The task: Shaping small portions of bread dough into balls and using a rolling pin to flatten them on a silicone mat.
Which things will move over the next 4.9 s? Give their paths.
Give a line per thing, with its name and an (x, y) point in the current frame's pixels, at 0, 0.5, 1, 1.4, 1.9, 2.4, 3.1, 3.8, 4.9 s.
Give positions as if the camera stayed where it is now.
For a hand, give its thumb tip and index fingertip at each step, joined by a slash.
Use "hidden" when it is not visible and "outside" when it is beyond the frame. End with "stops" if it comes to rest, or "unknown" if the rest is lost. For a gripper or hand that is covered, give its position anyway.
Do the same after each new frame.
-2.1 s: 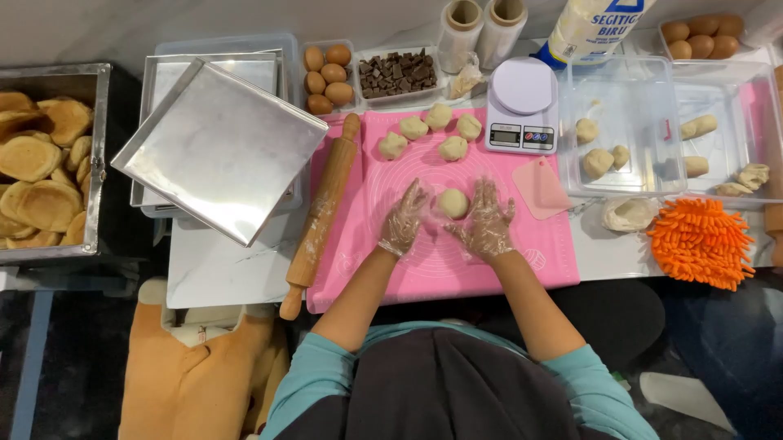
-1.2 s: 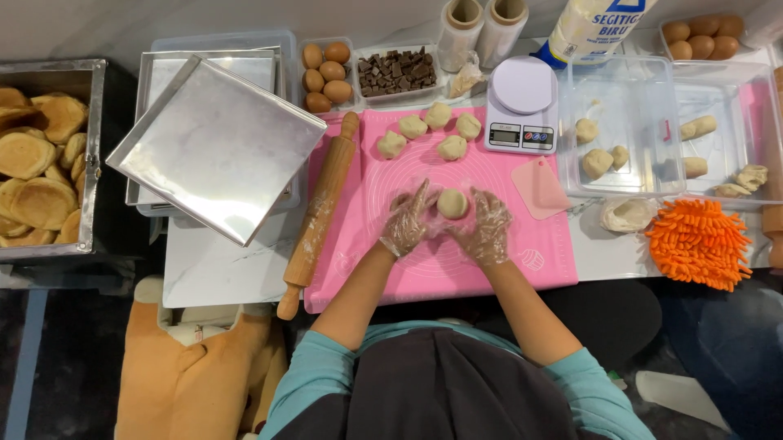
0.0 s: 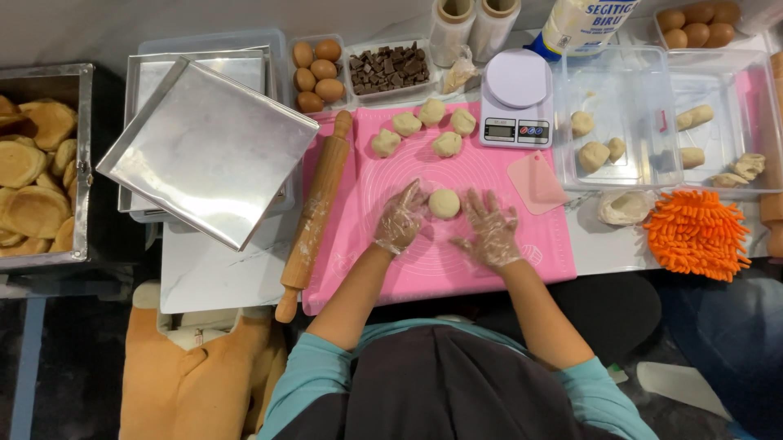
pink plastic dough scraper: (536, 183) (510, 199) (495, 210) (476, 220) (473, 216) (478, 222) (467, 227) (473, 216) (481, 218)
left hand: (424, 222)/(428, 184) (445, 229)/(435, 186) (403, 191)/(422, 183) (399, 187)/(420, 181) (415, 207)/(423, 185) (411, 202)/(427, 181) (422, 209)/(422, 178) (405, 200)/(426, 191) (418, 210)/(419, 181)
right hand: (449, 239)/(464, 196) (493, 217)/(519, 192) (474, 227)/(509, 204) (481, 219)/(489, 211) (478, 215)/(492, 203) (486, 217)/(495, 205) (473, 224)/(489, 211) (480, 213)/(500, 197) (485, 214)/(513, 193)

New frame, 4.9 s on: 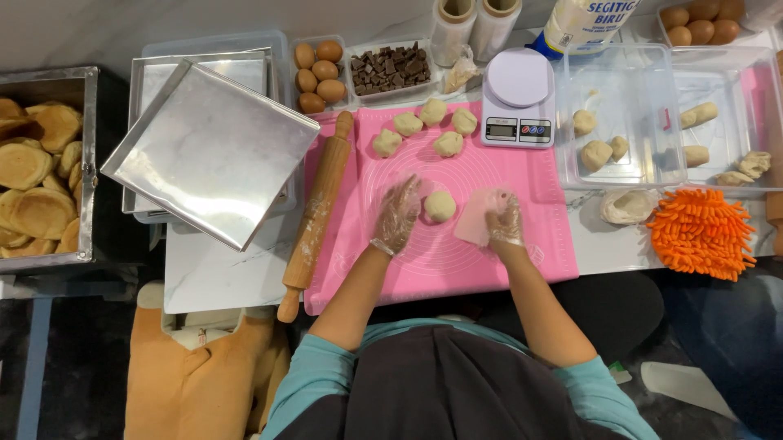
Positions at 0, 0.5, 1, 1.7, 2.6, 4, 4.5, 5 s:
left hand: (419, 210)/(419, 180) (422, 210)/(425, 180) (421, 208)/(428, 188) (424, 213)/(423, 179) (417, 207)/(421, 177) (411, 207)/(413, 172) (428, 213)/(424, 181) (410, 203)/(424, 203)
right hand: (486, 214)/(514, 192) (470, 229)/(500, 204) (477, 216)/(484, 193) (477, 208)/(497, 187) (468, 228)/(501, 205) (474, 220)/(507, 194) (460, 226)/(492, 201) (470, 215)/(500, 191)

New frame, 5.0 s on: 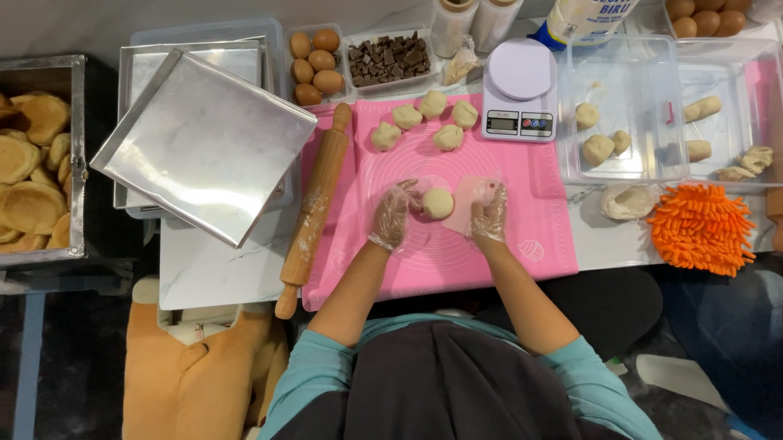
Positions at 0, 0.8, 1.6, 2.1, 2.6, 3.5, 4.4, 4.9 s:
smooth round dough ball: (437, 203) (439, 201) (442, 200) hidden hidden (462, 194) (462, 194) hidden
pink plastic dough scraper: (471, 205) (471, 203) (532, 194) stops
square metal baking tray: (204, 147) (204, 147) (204, 147) (204, 147) (204, 147) (188, 139) (358, 161) (411, 163)
left hand: (408, 197)/(422, 197) (409, 196)/(419, 176) (377, 185)/(392, 166) (383, 198)/(381, 177) (386, 206)/(377, 188) (205, 212)/(185, 212) (305, 212)/(282, 205) (347, 207)/(344, 196)
right hand: (470, 210)/(500, 185) (475, 200)/(497, 175) (421, 216)/(428, 179) (440, 207)/(446, 185) (445, 206)/(458, 192) (484, 187)/(488, 181) (674, 156)/(673, 175) (618, 208)/(631, 200)

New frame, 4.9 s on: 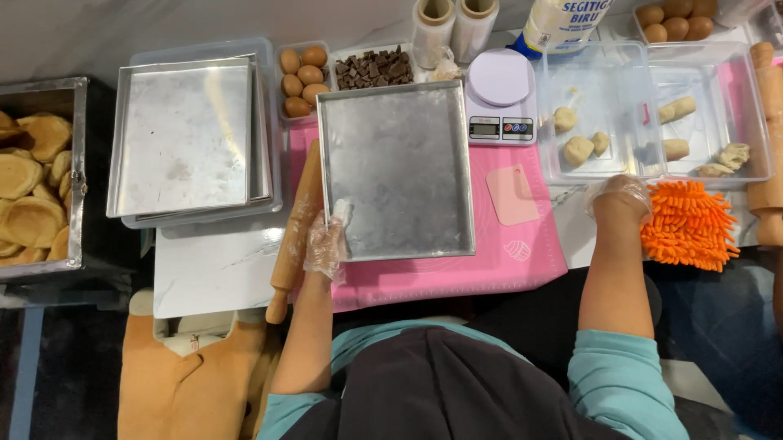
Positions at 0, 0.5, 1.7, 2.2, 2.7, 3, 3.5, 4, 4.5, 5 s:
square metal baking tray: (396, 172) (413, 173) (427, 168) (440, 182) (428, 162) (456, 181) (411, 160) (388, 149) (408, 159) (410, 168)
left hand: (336, 217)/(334, 207) (356, 214)/(355, 203) (374, 213)/(372, 199) (383, 222)/(379, 208) (379, 217)/(376, 204) (399, 221)/(394, 209) (361, 214)/(360, 200) (351, 215)/(350, 200) (378, 220)/(373, 205) (374, 221)/(371, 208)
right hand: (600, 209)/(613, 200) (496, 167)/(498, 156) (379, 218)/(368, 183) (395, 164)/(385, 130) (413, 217)/(414, 173) (418, 158)/(431, 111) (387, 254)/(372, 237) (432, 233)/(440, 226) (410, 178)/(440, 131) (390, 165)/(391, 118)

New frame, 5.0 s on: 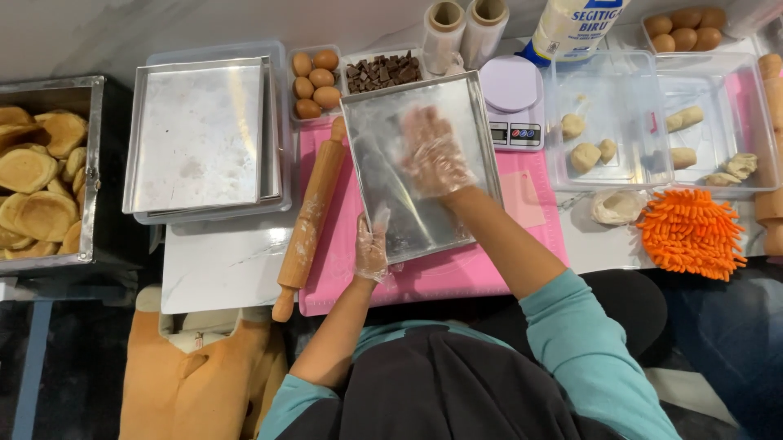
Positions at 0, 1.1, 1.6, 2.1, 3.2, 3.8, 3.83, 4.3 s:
smooth round dough ball: hidden hidden hidden (531, 168) (504, 169) (496, 168) (497, 168) (503, 169)
square metal baking tray: (422, 169) (330, 135) (317, 142) (418, 176) (456, 210) stops
left hand: (384, 220)/(382, 207) (316, 209)/(294, 201) (309, 210)/(295, 200) (376, 221)/(367, 208) (399, 240)/(400, 222) stops
right hand: (402, 165)/(405, 120) (426, 214)/(437, 190) (435, 206)/(444, 196) (536, 154)/(541, 151) (480, 172)/(522, 136) (515, 187)/(553, 136) (511, 189)/(548, 137) (500, 187)/(524, 134)

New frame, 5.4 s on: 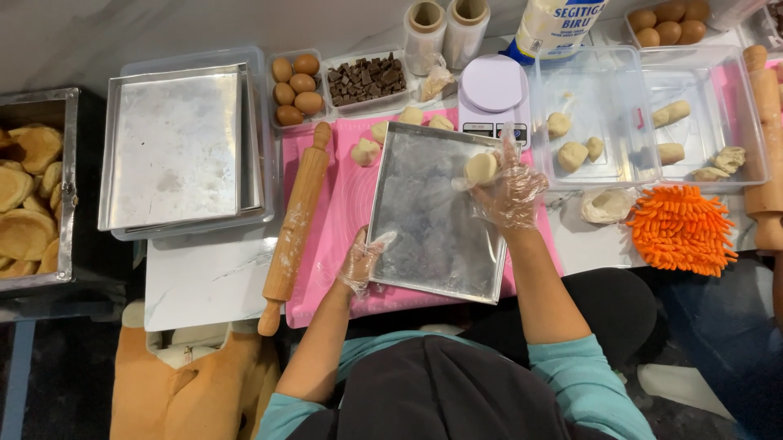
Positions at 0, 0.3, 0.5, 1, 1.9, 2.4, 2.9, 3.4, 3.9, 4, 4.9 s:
smooth round dough ball: (482, 169) (480, 173) (478, 172) (478, 170) (478, 172) (475, 170) (440, 144) (182, 105) (167, 133) (172, 130) (172, 130)
square metal baking tray: (438, 211) (441, 215) (440, 214) (438, 212) (436, 212) (435, 211) (406, 191) (192, 172) (179, 185) stops
left hand: (378, 247)/(377, 230) (382, 250)/(382, 232) (376, 247)/(376, 228) (378, 245)/(378, 229) (379, 246)/(378, 229) (378, 243)/(378, 227) (345, 237)/(346, 226) (190, 245)/(175, 242) (177, 252)/(171, 256) (181, 250)/(178, 250) (461, 244)/(457, 221)
right hand: (467, 185)/(501, 137) (462, 198)/(477, 138) (460, 192)/(483, 133) (486, 183)/(504, 152) (455, 186)/(491, 134) (474, 164)/(505, 138) (511, 173)/(519, 187) (481, 180)/(494, 189) (477, 188)/(487, 192) (470, 189)/(483, 190) (445, 189)/(477, 163)

